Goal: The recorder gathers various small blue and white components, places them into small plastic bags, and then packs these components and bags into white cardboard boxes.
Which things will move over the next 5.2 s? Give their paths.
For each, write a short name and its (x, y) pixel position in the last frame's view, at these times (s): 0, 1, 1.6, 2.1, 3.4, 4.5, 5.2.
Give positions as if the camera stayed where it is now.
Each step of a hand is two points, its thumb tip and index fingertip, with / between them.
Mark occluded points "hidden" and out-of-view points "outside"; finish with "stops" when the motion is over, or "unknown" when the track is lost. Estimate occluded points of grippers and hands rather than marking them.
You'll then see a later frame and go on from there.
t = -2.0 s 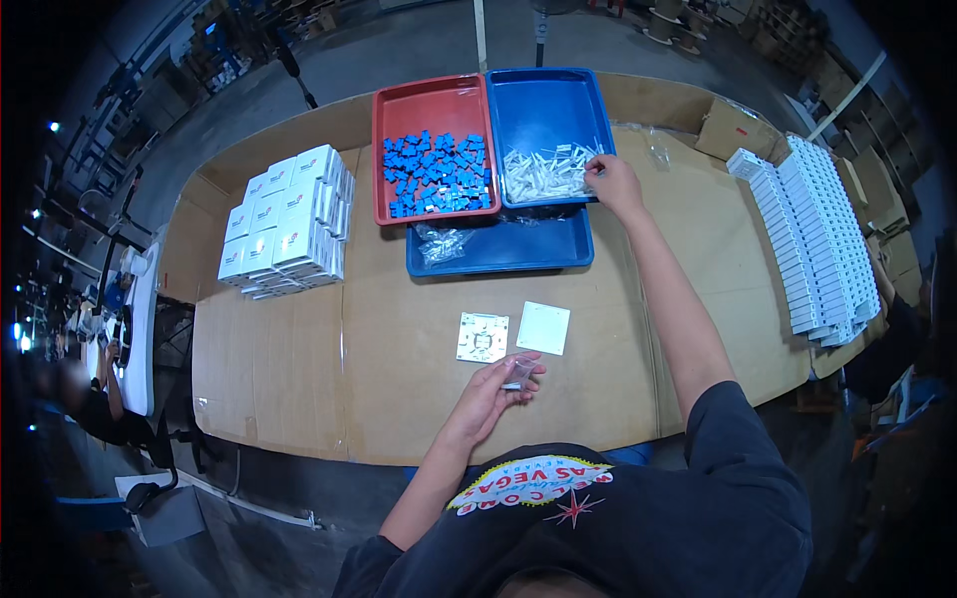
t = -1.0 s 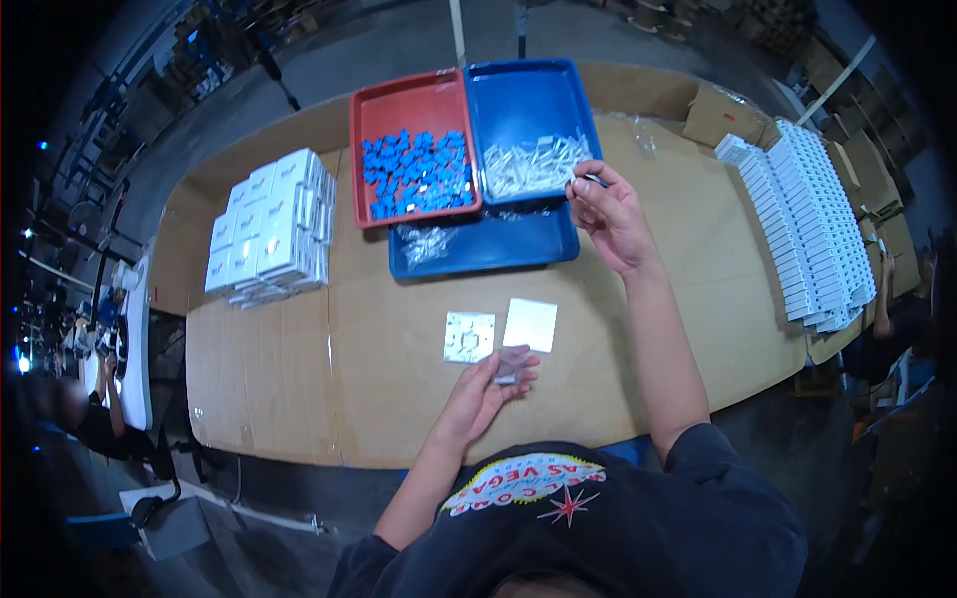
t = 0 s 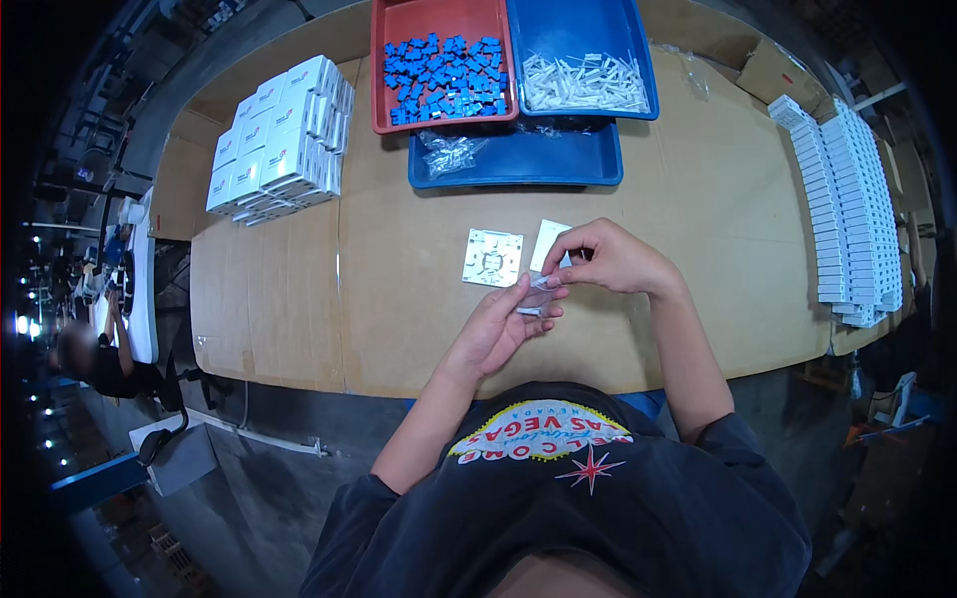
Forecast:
small clear plastic bag: (532, 298) (538, 303) (541, 311) (531, 309) (521, 273) (521, 276) (522, 282)
thin translucent white sleeve: hidden hidden hidden hidden (551, 244) (537, 262) (524, 276)
left hand: (519, 275)/(552, 280) (525, 282)/(552, 281) (535, 292)/(562, 294) (521, 290)/(552, 295) (502, 253)/(535, 251) (505, 265)/(529, 263) (508, 268)/(527, 263)
right hand: (557, 283)/(550, 274) (538, 287)/(532, 288) (638, 113)/(630, 105) (639, 102)/(636, 96) (571, 240)/(566, 233) (561, 251)/(558, 247) (533, 271)/(532, 265)

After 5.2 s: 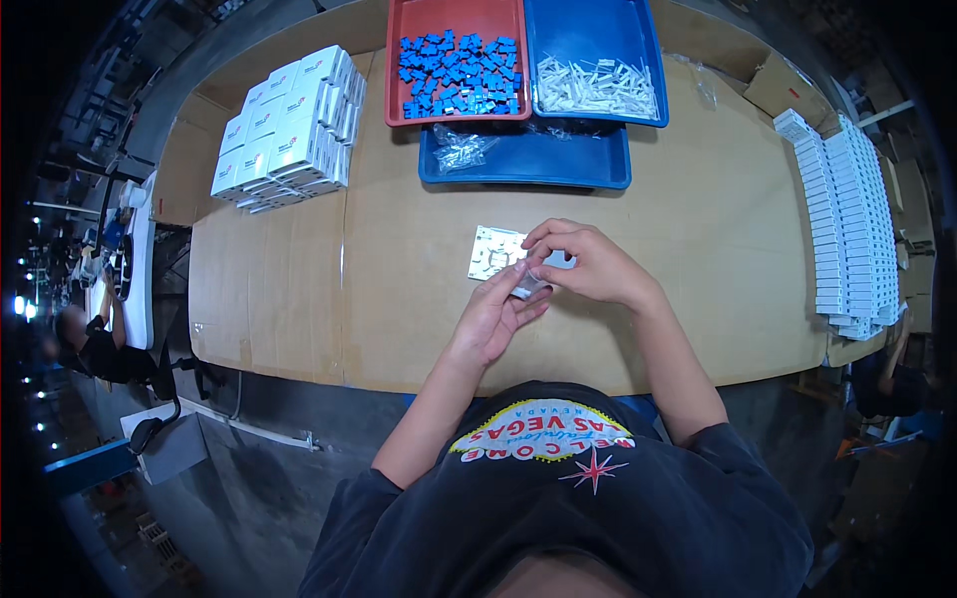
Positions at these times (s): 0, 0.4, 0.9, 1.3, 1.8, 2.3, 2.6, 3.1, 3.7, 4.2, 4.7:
left hand: (515, 267)/(533, 263) (507, 261)/(527, 263) (526, 271)/(529, 261) (516, 271)/(519, 259) (511, 264)/(514, 256) (503, 262)/(510, 256) (500, 260)/(507, 254) (500, 263)/(502, 256) (502, 269)/(498, 259) (506, 269)/(505, 259) (506, 268)/(507, 260)
right hand: (540, 271)/(539, 265) (537, 292)/(534, 285) (539, 261)/(537, 237) (535, 267)/(532, 237) (543, 260)/(542, 252) stops

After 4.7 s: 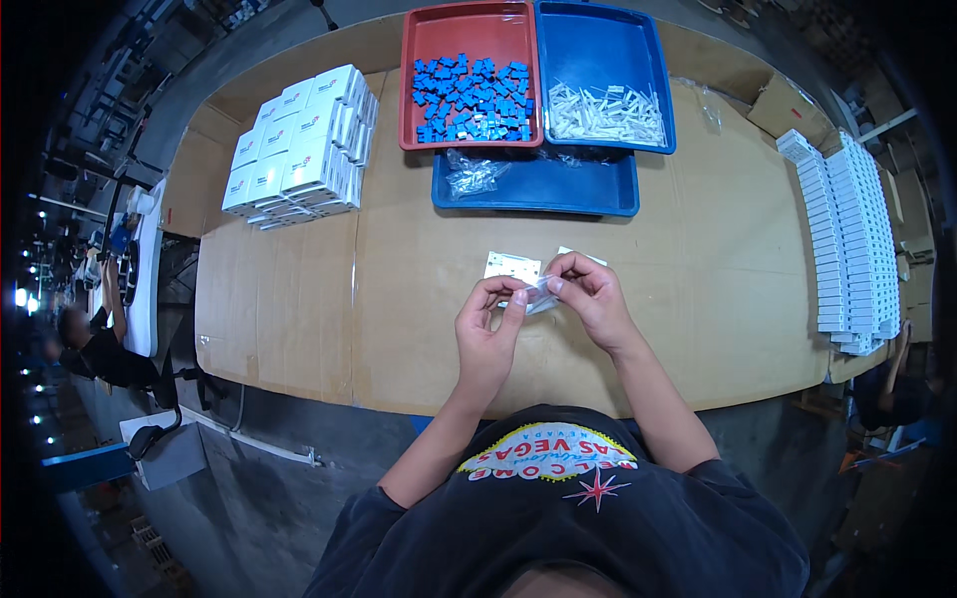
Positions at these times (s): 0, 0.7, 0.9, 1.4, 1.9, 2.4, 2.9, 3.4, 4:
small clear plastic bag: (538, 296) (536, 299) (536, 303) (534, 305) (524, 307) (524, 300) (540, 292) (522, 293) (521, 284)
left hand: (519, 294)/(520, 286) (527, 299)/(525, 290) (528, 302)/(526, 294) (523, 301)/(522, 293) (513, 301)/(513, 298) (506, 285)/(520, 280) (519, 292)/(523, 287) (508, 292)/(503, 278) (510, 296)/(506, 269)
right hand: (550, 284)/(548, 279) (542, 293)/(541, 288) (543, 296)/(542, 293) (539, 297)/(537, 291) (537, 299)/(535, 299) (546, 295)/(533, 287) (557, 299)/(552, 289) (540, 304)/(536, 287) (540, 296)/(535, 274)

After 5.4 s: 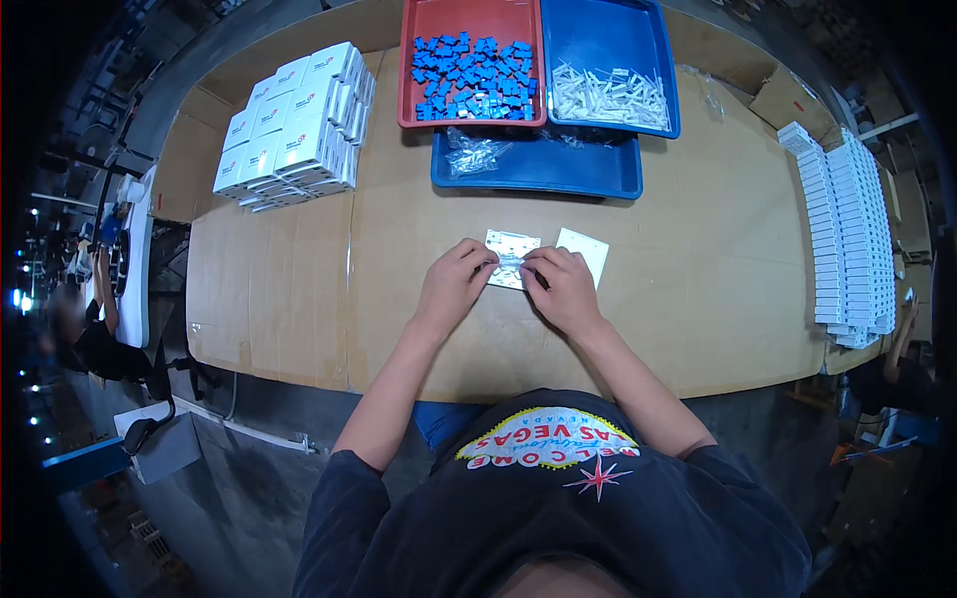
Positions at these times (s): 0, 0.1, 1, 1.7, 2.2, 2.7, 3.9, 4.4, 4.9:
white square box base: (511, 259) (511, 259) (510, 275) stops
small blue connector: hidden hidden hidden hidden hidden hidden (563, 84) (622, 144) (572, 219)
left hand: (492, 267)/(491, 261) (493, 268)/(491, 262) (503, 310)/(497, 289) (504, 311)/(501, 288) (509, 309)/(482, 257) stops
right hand: (528, 275)/(527, 269) (526, 273)/(526, 269) (534, 289)/(532, 285) (538, 292)/(538, 287) (546, 268)/(541, 254) (514, 103)/(511, 92) (568, 103)/(578, 93) (618, 164)/(643, 134) (595, 221)/(563, 206)

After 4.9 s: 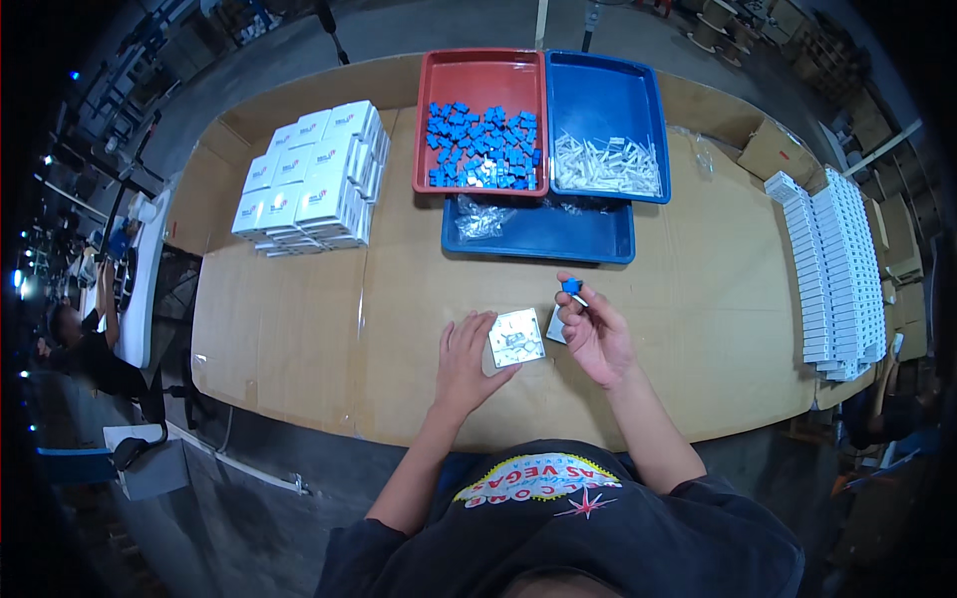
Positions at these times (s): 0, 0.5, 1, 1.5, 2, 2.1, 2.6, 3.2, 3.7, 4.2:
small clear plastic bag: (516, 339) (516, 339) (514, 339) (513, 339) (511, 339) (512, 334) (511, 335) (509, 335) (507, 349) (530, 362)
white square box base: (516, 338) (517, 338) (506, 342) (504, 343) (512, 334) (514, 331) (514, 333) (512, 334) (508, 349) (533, 363)
white square box lid: (559, 326) (559, 326) (559, 326) (559, 326) (559, 326) (570, 320) (578, 323) (576, 308) (575, 316) (558, 325)
small blue connector: (571, 287) (538, 304) (500, 325) (499, 327) (507, 311) (520, 308) (524, 312) (521, 312) (532, 363) (555, 375)
left hand: (515, 367)/(493, 319) (516, 367)/(492, 316) (514, 366)/(489, 316) (512, 368)/(490, 317) (503, 364)/(483, 317) (504, 363)/(482, 317) (511, 362)/(487, 316) (507, 362)/(481, 316) (470, 328)/(505, 311) (498, 336)/(551, 335)
right hand: (591, 289)/(563, 275) (544, 311)/(536, 293) (508, 334)/(505, 318) (505, 337)/(502, 323) (537, 335)/(535, 307) (560, 337)/(565, 305) (587, 332)/(586, 326) (561, 321)/(582, 286) (584, 306)/(564, 277) (567, 306)/(539, 300)

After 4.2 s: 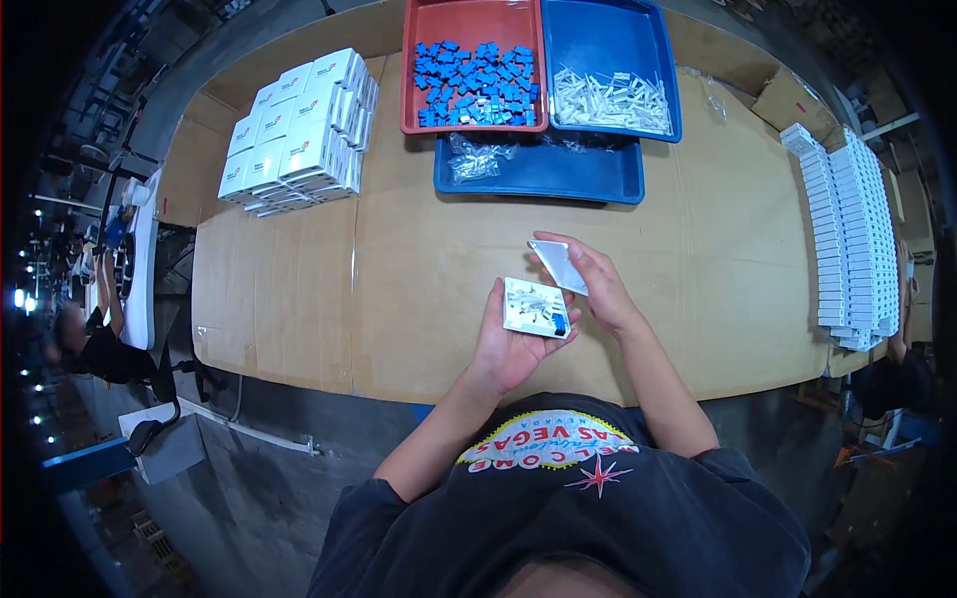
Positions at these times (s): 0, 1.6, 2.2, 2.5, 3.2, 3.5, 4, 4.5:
white square box base: (535, 308) (538, 315) (524, 326) (526, 333) (553, 301) (544, 289) (585, 271) (556, 304)
white square box lid: (559, 266) (539, 293) (530, 315) (533, 315) (567, 323) (565, 307) (600, 290) (592, 315)
small blue connector: (559, 321) (563, 325) hidden hidden hidden hidden (562, 265) hidden
left hand: (497, 280)/(554, 278) (508, 284)/(549, 284) (504, 284)/(549, 284) (504, 278)/(548, 275) (543, 335)/(548, 294) (536, 319)/(537, 275) (543, 312)/(513, 242) (552, 336)/(552, 290)
right hand: (570, 246)/(540, 240) (527, 288)/(514, 288) (531, 319)/(515, 291) (536, 330)/(518, 286) (581, 315)/(572, 291) (569, 312)/(564, 273) (577, 297)/(594, 247) (567, 334)/(565, 289)

